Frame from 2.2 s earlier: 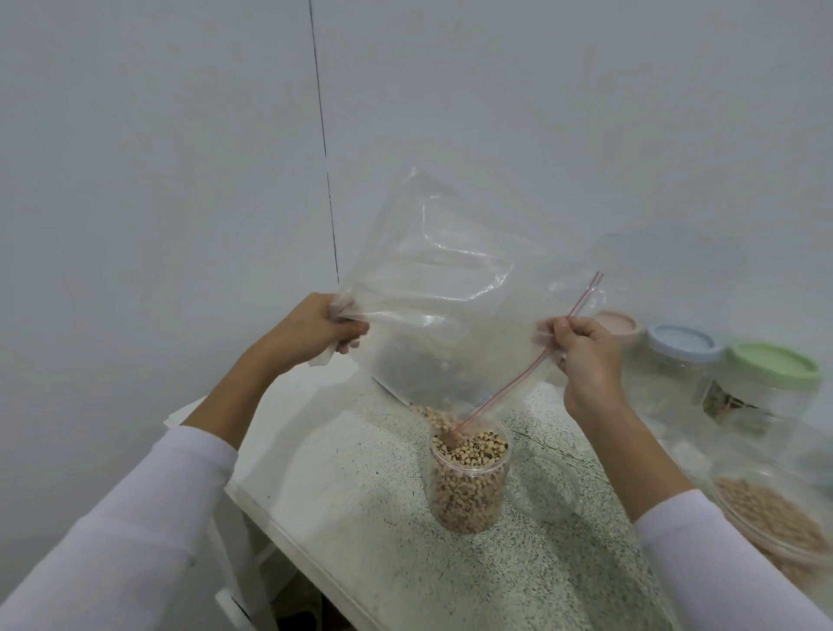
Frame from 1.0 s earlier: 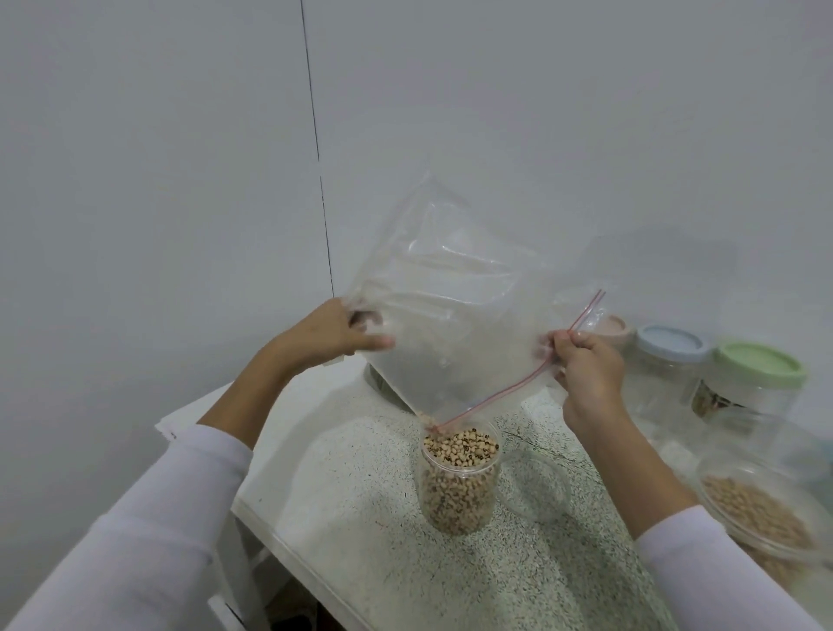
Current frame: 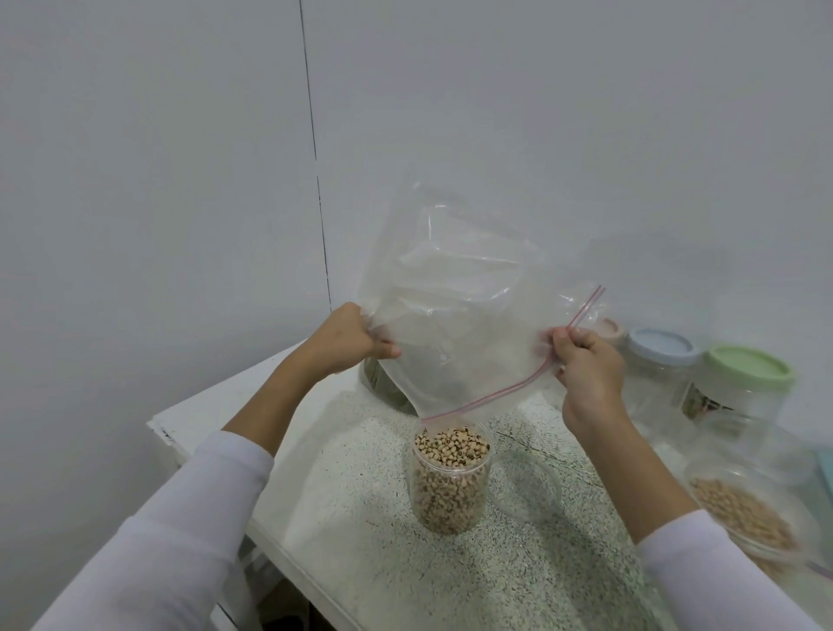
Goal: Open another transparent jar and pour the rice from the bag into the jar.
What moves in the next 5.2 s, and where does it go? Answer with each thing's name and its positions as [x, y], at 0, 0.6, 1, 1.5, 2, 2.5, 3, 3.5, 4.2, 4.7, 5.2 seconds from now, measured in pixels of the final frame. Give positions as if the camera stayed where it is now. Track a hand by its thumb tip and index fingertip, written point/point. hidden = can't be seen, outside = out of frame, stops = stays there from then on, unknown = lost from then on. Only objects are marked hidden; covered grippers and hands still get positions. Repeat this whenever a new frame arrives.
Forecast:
clear zip bag, nearly empty: [462, 310] [469, 305] [453, 333] [510, 298] [553, 323] outside outside outside outside outside outside
rectangular container with teal lid: [827, 471] [827, 471] [827, 471] [827, 471] [827, 471] [827, 471] [827, 471] [827, 471] [827, 471] outside outside
left hand: [396, 354]/[381, 352] [397, 346]/[390, 336] [337, 315]/[338, 307] [464, 398]/[413, 271] [449, 246]/[462, 247] [697, 268]/[718, 279] outside outside outside outside outside
right hand: [557, 327]/[555, 327] [576, 310]/[574, 307] [582, 296]/[639, 258] [565, 254]/[579, 225] [664, 241]/[674, 191] outside outside outside outside outside outside

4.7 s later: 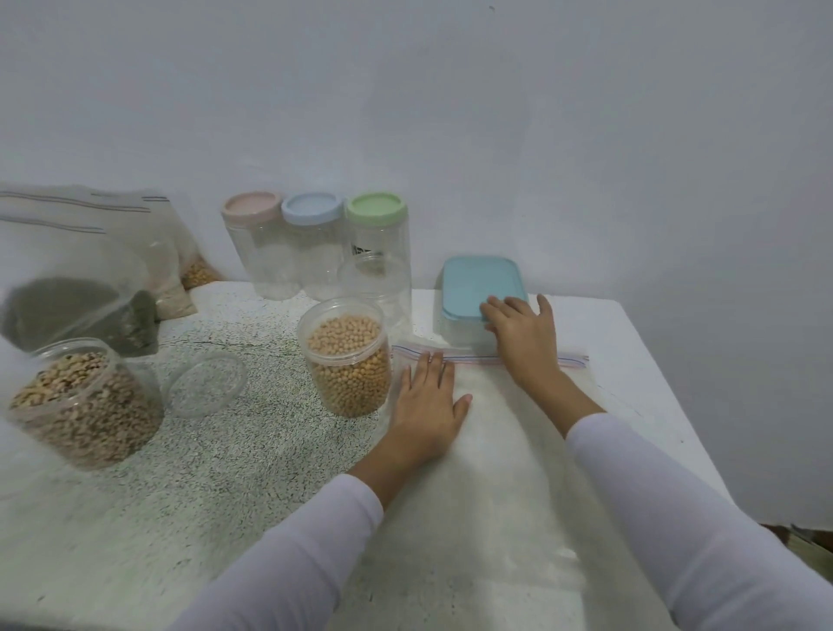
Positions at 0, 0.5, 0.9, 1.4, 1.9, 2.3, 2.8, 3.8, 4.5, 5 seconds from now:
clear zip bag, nearly empty: [492, 466] [481, 425] stops
clear jar of black-eyed peas: [86, 405] [86, 405] [86, 405] [86, 405] [89, 404] [71, 408] [75, 409] [45, 416] [56, 419] [249, 441]
clear lid of the black-eyed pea jar: [206, 385] [206, 385] [206, 385] [200, 379] [193, 372] [66, 341] [56, 375] [27, 381] [15, 384] [252, 400]
left hand: [470, 391]/[449, 353] [474, 378]/[438, 339] [444, 339]/[441, 307] [186, 289]/[187, 254] [55, 349]/[74, 336] outside/[80, 339] [50, 375]/[82, 354] [48, 449]/[55, 361] [82, 442]/[70, 364] [267, 473]/[261, 378]
right hand: [497, 340]/[491, 323] [493, 351]/[487, 332] [487, 323]/[473, 304] [227, 291]/[221, 274] [167, 410]/[165, 332] [24, 344]/[108, 313] [44, 411]/[81, 362] [30, 420]/[79, 363] outside/[8, 353] [195, 365]/[220, 361]

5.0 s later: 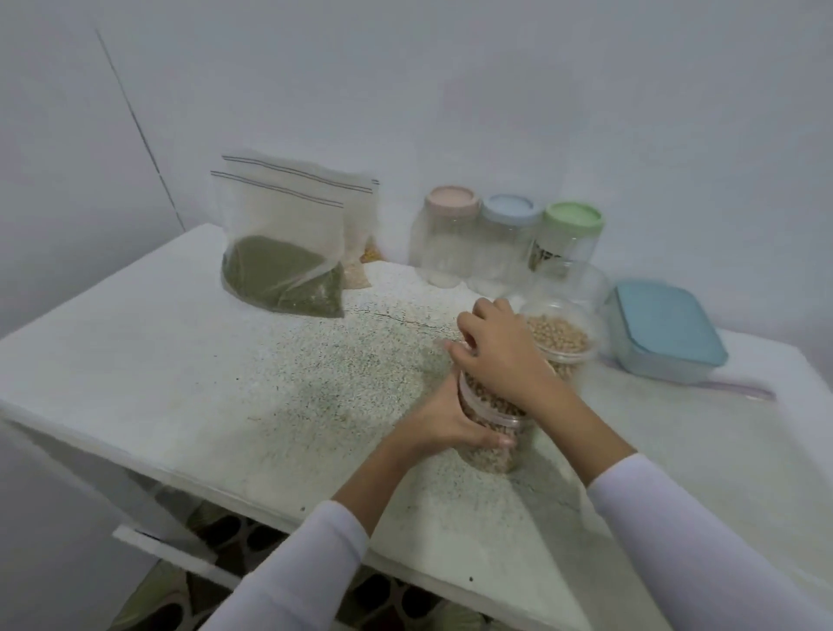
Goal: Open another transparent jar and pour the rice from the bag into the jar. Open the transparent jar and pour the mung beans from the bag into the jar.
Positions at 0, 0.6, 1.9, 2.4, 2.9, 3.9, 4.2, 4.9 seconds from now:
clear jar of black-eyed peas: [496, 416] [551, 414] [551, 414] [551, 414] [551, 414] [551, 414] [551, 414] hidden
clear lid of the black-eyed pea jar: [501, 380] [561, 399] [561, 399] [561, 399] [561, 399] [561, 399] [561, 399] hidden
clear plastic jar for mung beans: [566, 299] [569, 312] [360, 343] [332, 366] [329, 367] [325, 361] [324, 361] [331, 368]
clear lid of the mung bean jar: [573, 280] [577, 286] [356, 310] [312, 328] [308, 334] [403, 365] [403, 369] [410, 365]
left hand: [507, 449]/[491, 361] [501, 418]/[487, 345] unknown
right hand: [445, 338]/[470, 340] [507, 291]/[521, 297] [304, 303]/[357, 284] [251, 329]/[293, 305] [224, 350]/[264, 301] [405, 345]/[406, 335] [405, 336]/[412, 325] [312, 191]/[309, 177]

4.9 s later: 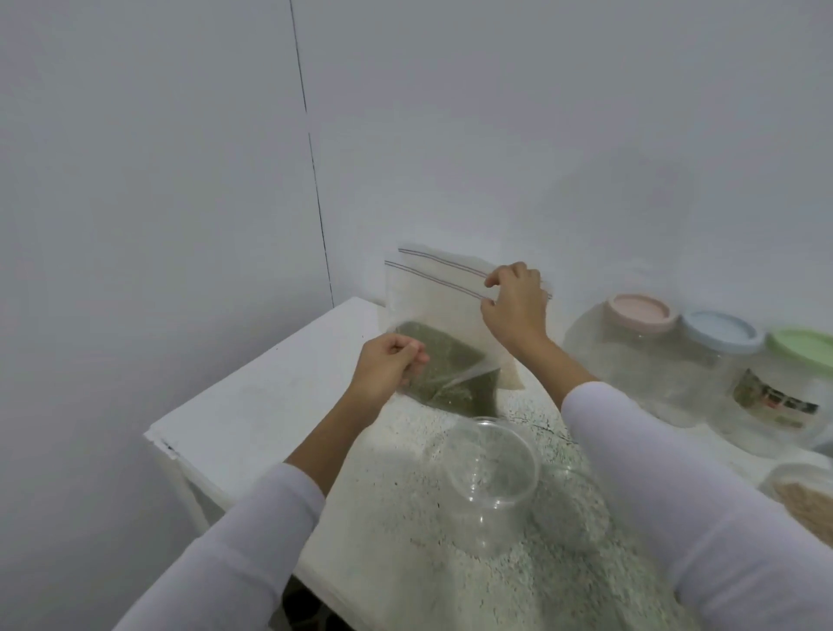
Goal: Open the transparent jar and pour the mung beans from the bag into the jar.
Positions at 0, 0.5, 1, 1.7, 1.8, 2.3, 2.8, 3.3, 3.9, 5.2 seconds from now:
zip bag of green mung beans: [442, 341] [446, 342] [441, 339] [443, 340] [443, 342] [441, 345] [441, 351] [439, 345] [425, 339] [377, 362]
left hand: [412, 344]/[422, 350] [423, 293]/[433, 301] [422, 291]/[421, 301] [426, 293]/[429, 310] [427, 295]/[431, 311] [422, 313]/[424, 318] [415, 331]/[411, 331] [412, 309]/[415, 301] [371, 280]/[395, 273] [332, 271]/[357, 275]
right hand: [494, 294]/[490, 279] [449, 284]/[453, 291] [425, 302]/[427, 304] [436, 305]/[434, 301] [429, 309]/[429, 314] [428, 318]/[432, 319] [437, 322]/[439, 325] [448, 302]/[430, 309] [435, 275]/[416, 273] [370, 314]/[384, 302]

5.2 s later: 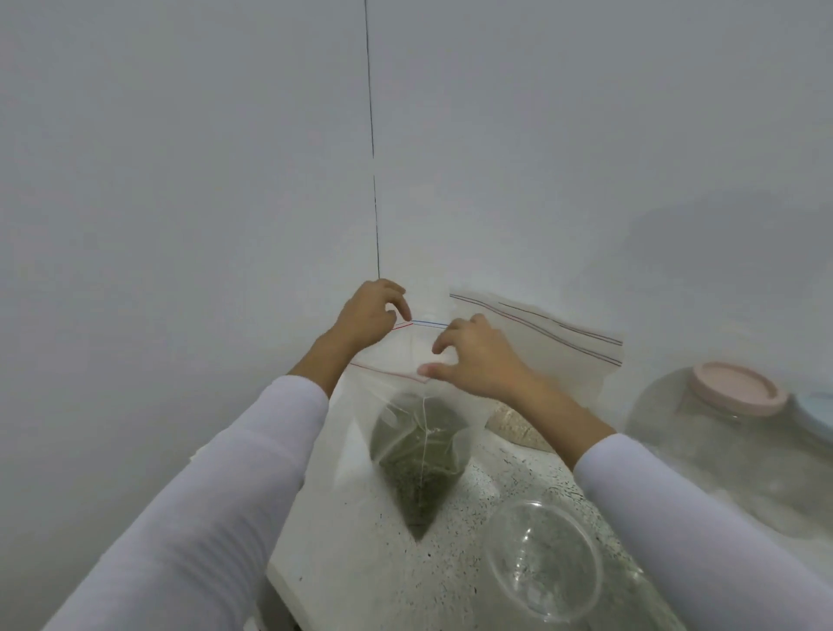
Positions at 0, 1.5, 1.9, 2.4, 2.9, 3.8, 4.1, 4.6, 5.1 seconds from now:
zip bag of green mung beans: [419, 419] [424, 408] [420, 413] [415, 411] [416, 341] [403, 308] [404, 304] [407, 314] [395, 329]
left hand: [383, 314]/[407, 320] [318, 323]/[330, 327] [331, 325]/[342, 329] [340, 326]/[352, 316] [340, 371]/[332, 379] [312, 318]/[337, 310] [328, 301]/[341, 292] [322, 286]/[326, 291] [321, 286]/[320, 285]
right hand: [417, 365]/[433, 352] [510, 328]/[497, 333] [367, 379]/[391, 358] [386, 358]/[398, 362] [387, 256]/[395, 260] [431, 224]/[438, 224] [426, 215]/[433, 214] [462, 228]/[463, 234] [479, 252]/[482, 257]

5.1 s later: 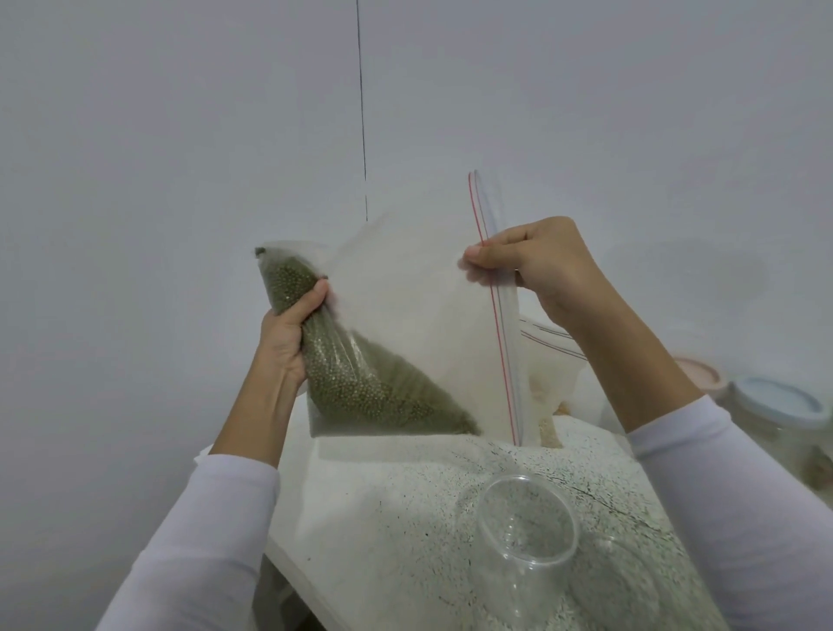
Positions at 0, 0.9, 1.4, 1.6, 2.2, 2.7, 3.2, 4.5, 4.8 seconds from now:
zip bag of green mung beans: [397, 323] [388, 328] [382, 325] [385, 331] [407, 355] [411, 356] [412, 374] [399, 387] [402, 387]
left hand: [330, 289]/[330, 287] [301, 286]/[317, 292] [297, 276]/[294, 279] [299, 274]/[300, 278] [308, 284]/[302, 287] [305, 282]/[300, 284] [313, 289]/[313, 291] [297, 296]/[300, 300] [300, 296]/[304, 298]
right hand: [467, 255]/[470, 260] [423, 244]/[430, 248] [446, 255]/[448, 261] [463, 261]/[464, 267] [492, 279]/[490, 287] [498, 283]/[500, 290] [511, 310]/[506, 316] [495, 323]/[491, 328] [499, 323]/[497, 327]

